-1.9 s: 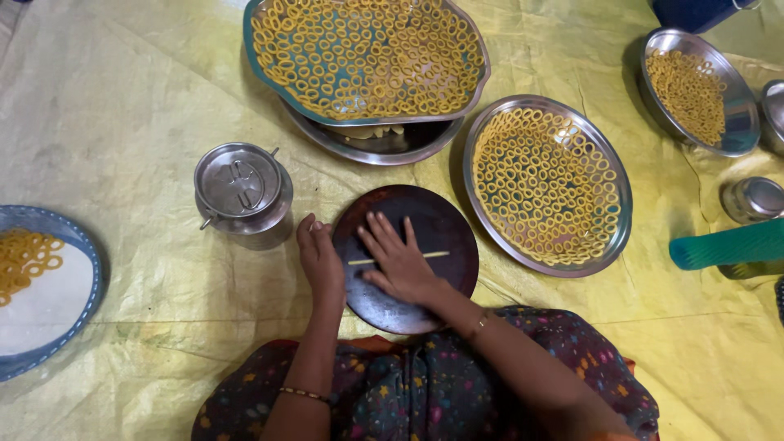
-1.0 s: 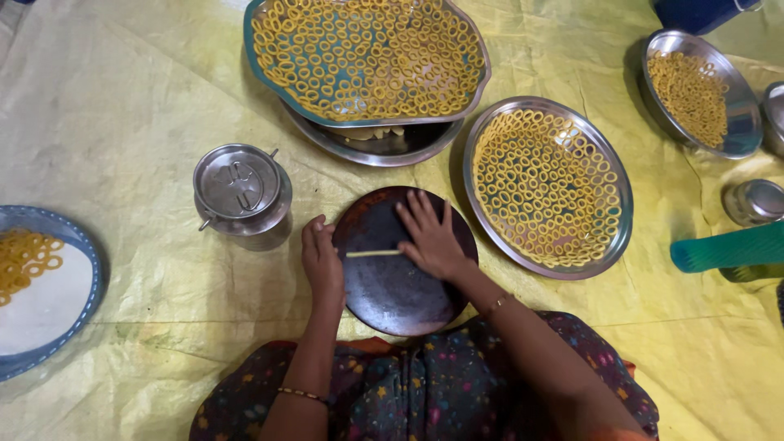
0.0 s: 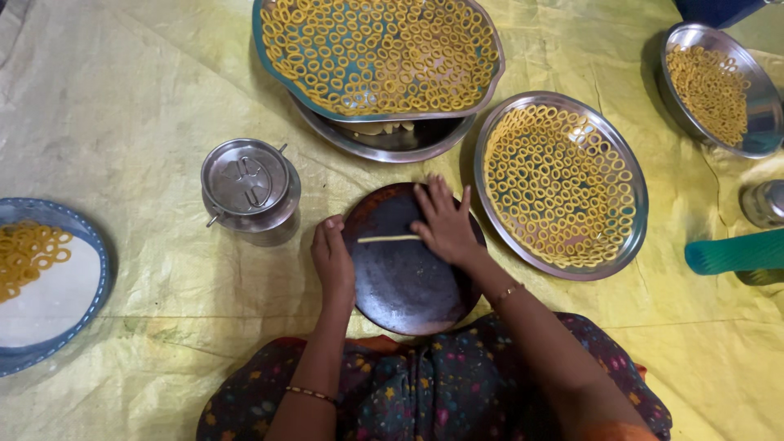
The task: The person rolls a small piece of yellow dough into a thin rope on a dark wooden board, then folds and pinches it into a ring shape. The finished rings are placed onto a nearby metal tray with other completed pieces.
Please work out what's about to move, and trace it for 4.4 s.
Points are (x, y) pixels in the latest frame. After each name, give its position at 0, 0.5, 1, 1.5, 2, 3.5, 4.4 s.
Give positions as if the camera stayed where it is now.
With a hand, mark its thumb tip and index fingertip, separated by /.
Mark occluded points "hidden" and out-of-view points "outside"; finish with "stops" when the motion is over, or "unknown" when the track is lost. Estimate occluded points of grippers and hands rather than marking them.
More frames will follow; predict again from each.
thin yellow dough rope: (412, 238) (409, 263) (410, 243) (412, 261) (409, 246) (402, 239) (412, 248)
left hand: (328, 221)/(342, 216) (331, 221)/(342, 216) (329, 220)/(339, 215) (331, 221)/(340, 215) (329, 219)/(340, 214) (323, 220)/(334, 216) (361, 268)/(351, 259)
right hand: (412, 222)/(419, 185) (387, 270)/(399, 225) (387, 228)/(397, 188) (363, 267)/(372, 220) (362, 238)/(363, 195) (438, 276)/(449, 234) (446, 268)/(465, 239)

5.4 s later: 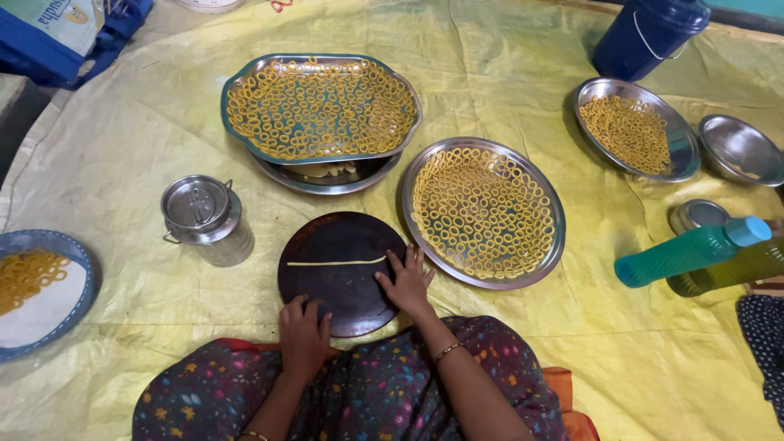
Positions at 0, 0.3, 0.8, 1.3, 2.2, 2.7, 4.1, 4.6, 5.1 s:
left hand: (328, 316)/(318, 302) (327, 315)/(318, 302) (326, 314)/(318, 301) (324, 314)/(316, 302) (382, 279)/(382, 250) (377, 265)/(379, 260) (393, 306)/(379, 268) (394, 296)/(390, 254) (405, 264)/(398, 228)
right hand: (376, 276)/(389, 252) (377, 280)/(382, 255) (387, 271)/(393, 250) (385, 264)/(383, 254) (408, 281)/(406, 276) (399, 279)/(406, 274) (397, 275)/(405, 275) (407, 267)/(407, 266) (421, 253)/(431, 243)

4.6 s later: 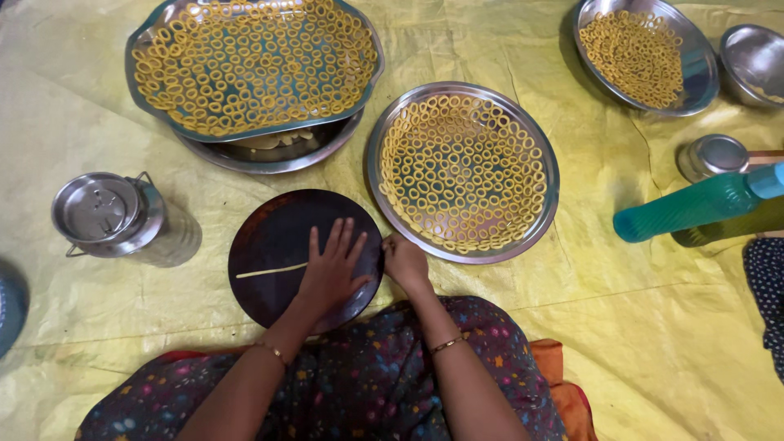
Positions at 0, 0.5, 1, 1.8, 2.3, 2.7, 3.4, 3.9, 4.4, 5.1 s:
thin yellow dough rope: (296, 267) (298, 254) (303, 263) (307, 282) (304, 267) (309, 286) (313, 288) (309, 262) (316, 285) (318, 287)
left hand: (370, 279)/(362, 234) (381, 242)/(370, 201) (388, 264)/(384, 221) (378, 290)/(368, 246) (344, 239)/(328, 200) (355, 284)/(346, 239) (379, 301)/(367, 253) (352, 230)/(335, 189) (362, 294)/(351, 248) (357, 303)/(347, 256)
right hand: (384, 244)/(385, 243) (398, 228)/(409, 216) stops

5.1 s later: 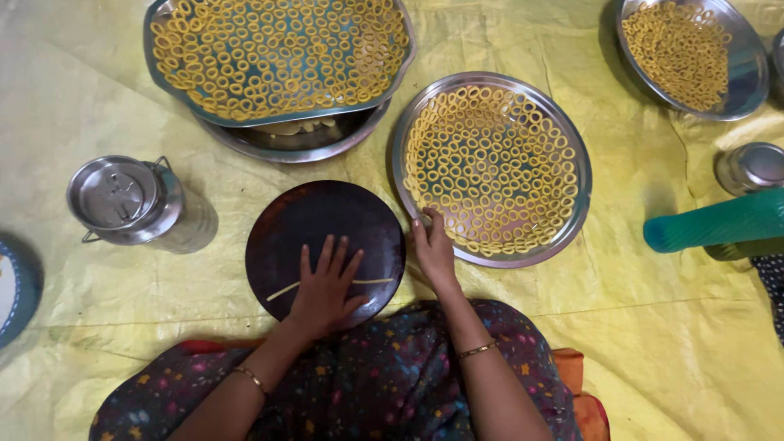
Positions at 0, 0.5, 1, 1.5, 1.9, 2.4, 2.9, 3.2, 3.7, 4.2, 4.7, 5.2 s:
thin yellow dough rope: (328, 282) (324, 255) (326, 271) (324, 250) (322, 240) (324, 257) (325, 240) (326, 247) (325, 239) (326, 257) (314, 262) (328, 262)
left hand: (367, 300)/(359, 251) (325, 236)/(310, 193) (330, 264)/(317, 220) (380, 242)/(369, 198) (384, 221)/(371, 178) (389, 270)/(382, 220) (402, 212)/(384, 169) (412, 256)/(411, 208) (413, 234)/(407, 188) (409, 286)/(409, 235) (287, 260)/(241, 228) (277, 241)/(240, 211)
right hand: (416, 222)/(426, 209) (417, 225)/(426, 213) (414, 225)/(424, 213) (414, 223)/(424, 211) (418, 221)/(426, 209) (417, 221)/(425, 211) (425, 219)/(430, 209) (436, 214)/(436, 205) (448, 209)/(449, 201) (456, 210)/(445, 200) (402, 230)/(412, 202) (365, 300)/(392, 264)

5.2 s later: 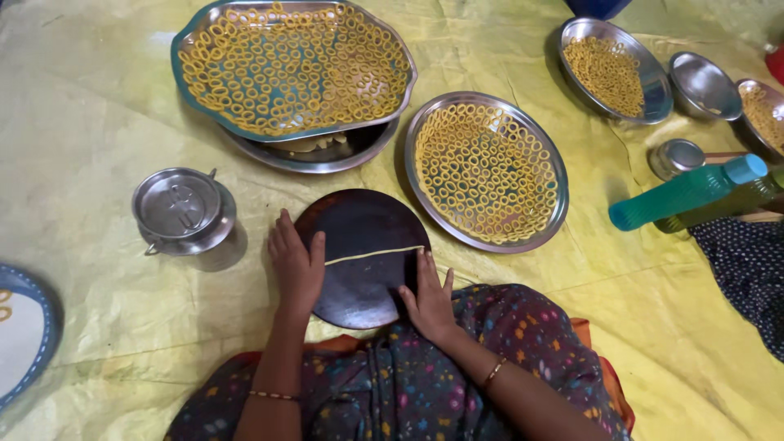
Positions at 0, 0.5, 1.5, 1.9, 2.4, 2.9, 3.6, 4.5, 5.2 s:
left hand: (322, 235)/(282, 210) (322, 234)/(279, 212) (325, 237)/(278, 213) (320, 236)/(273, 213) (311, 233)/(266, 213) (302, 229)/(257, 212) (302, 229)/(265, 214) (278, 228)/(271, 221) (280, 230)/(266, 225)
right hand: (401, 287)/(423, 250) (384, 268)/(400, 231) (393, 271)/(405, 230) (395, 269)/(411, 229) (346, 284)/(355, 240) (352, 307)/(354, 262) (346, 317)/(347, 268) (319, 333)/(315, 281) (315, 338)/(308, 288)

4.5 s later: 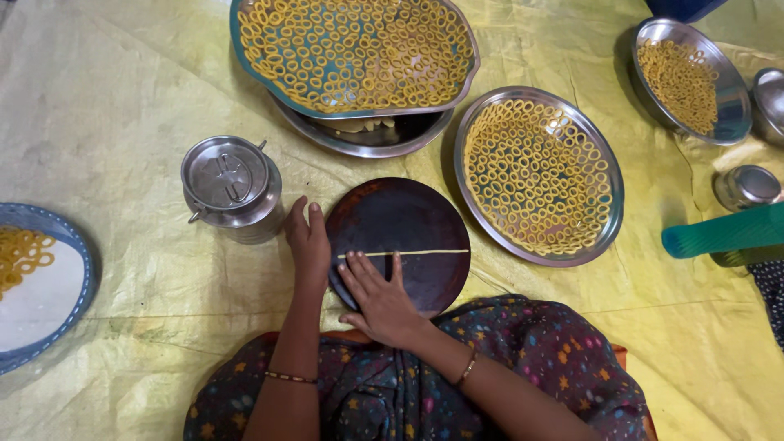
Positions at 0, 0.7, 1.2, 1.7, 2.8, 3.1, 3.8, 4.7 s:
thin yellow dough rope: (399, 252) (400, 257) (398, 258) (393, 248) (394, 249) (395, 250) (384, 245) (392, 244)
left hand: (313, 205)/(305, 197) (315, 208)/(299, 200) (314, 207)/(298, 202) (315, 208)/(299, 203) (313, 206)/(305, 198) (326, 211)/(327, 214) (389, 222)/(386, 219) (415, 237)/(412, 226)
right hand: (341, 319)/(344, 266) (336, 324)/(336, 272) (333, 329)/(333, 277) (319, 309)/(325, 262) (329, 298)/(334, 247) (428, 284)/(423, 276) (448, 251)/(448, 230) (461, 244)/(460, 239)

